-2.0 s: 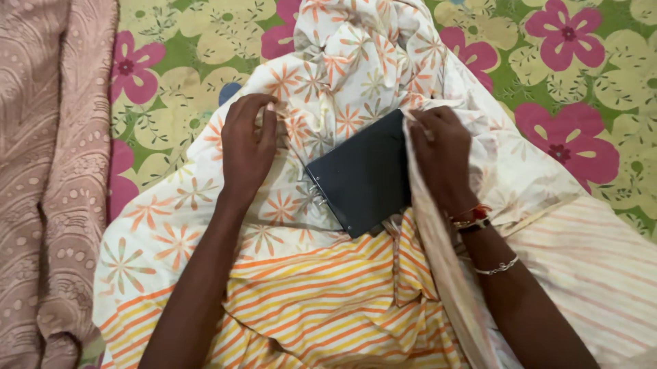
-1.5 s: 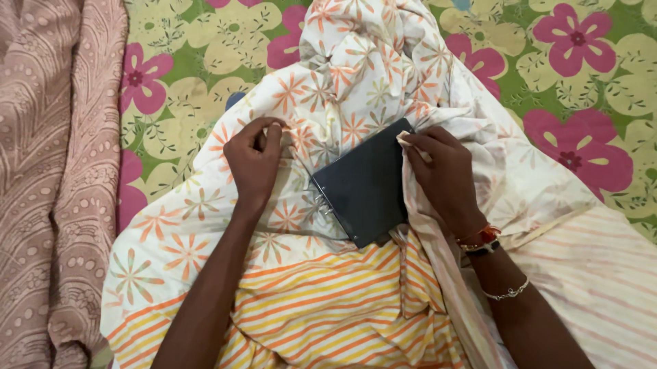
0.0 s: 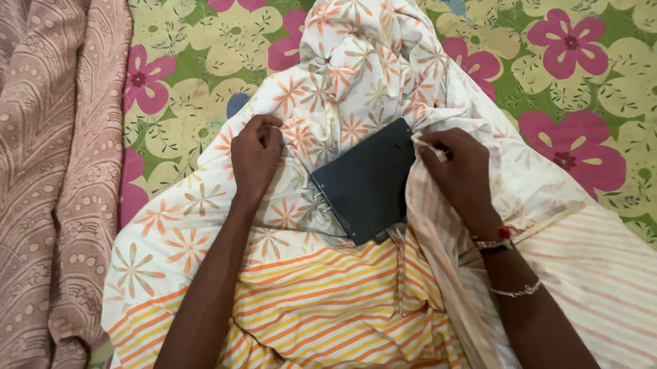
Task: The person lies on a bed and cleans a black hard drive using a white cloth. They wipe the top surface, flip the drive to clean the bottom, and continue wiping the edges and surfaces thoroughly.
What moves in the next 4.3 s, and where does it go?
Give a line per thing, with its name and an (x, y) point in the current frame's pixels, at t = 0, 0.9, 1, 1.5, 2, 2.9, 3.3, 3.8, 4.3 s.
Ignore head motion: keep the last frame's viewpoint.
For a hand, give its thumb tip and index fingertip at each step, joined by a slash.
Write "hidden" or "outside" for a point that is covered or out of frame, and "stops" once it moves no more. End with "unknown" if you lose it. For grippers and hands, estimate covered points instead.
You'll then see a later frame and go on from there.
white floral and striped cloth: (424, 202) (423, 214) (425, 206) (435, 214) (428, 213) (422, 211) (409, 227) (417, 216) (418, 212)
right hand: (419, 148)/(422, 138) (406, 171)/(405, 161) (420, 157)/(422, 149) (425, 175)/(431, 169) (417, 180)/(423, 175) (415, 178)/(420, 172) (386, 205)/(389, 200) (403, 185)/(408, 179) (412, 173)/(415, 166)

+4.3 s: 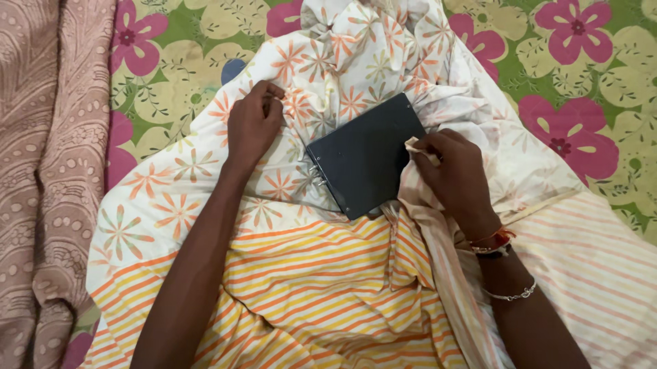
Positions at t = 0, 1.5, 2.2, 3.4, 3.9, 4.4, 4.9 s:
white floral and striped cloth: (416, 195) (403, 197) (392, 200) (393, 196) (396, 219) (387, 203) (398, 222)
left hand: (276, 100)/(278, 96) (334, 141)/(327, 117) (329, 141)/(330, 114) (328, 148)/(327, 118) (330, 144)/(328, 117) (332, 137)/(327, 125) (327, 138)/(328, 121)
right hand: (413, 155)/(416, 147) (392, 165)/(393, 156) (379, 170)/(382, 160) (390, 152)/(393, 142) (378, 178)/(385, 169) (376, 151)/(377, 141) (379, 186)/(386, 174)

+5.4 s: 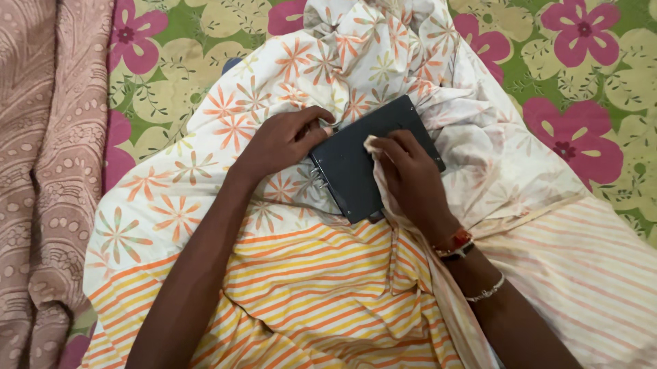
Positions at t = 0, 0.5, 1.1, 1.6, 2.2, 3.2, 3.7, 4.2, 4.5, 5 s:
white floral and striped cloth: (391, 205) (404, 223) (393, 207) (394, 207) (393, 202) (400, 213) (403, 207) (396, 217) (404, 240) (406, 246)
right hand: (379, 153)/(378, 141) (384, 178)/(387, 166) (383, 155)/(380, 144) (389, 162)/(385, 152) (396, 164)/(390, 152) (385, 165)/(384, 155) (391, 166)/(388, 154) (372, 168)/(366, 150) (357, 184)/(342, 163) (355, 185)/(337, 161)

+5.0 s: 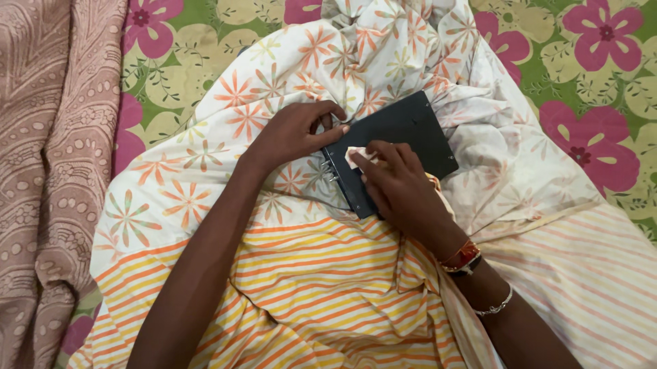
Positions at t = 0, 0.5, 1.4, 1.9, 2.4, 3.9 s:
white floral and striped cloth: (417, 246) (419, 242) (422, 209) stops
right hand: (369, 181)/(353, 155) (391, 159)/(377, 139) (423, 140)/(418, 120) (428, 142)/(422, 122) (430, 138)/(424, 114) (426, 141)/(415, 122)

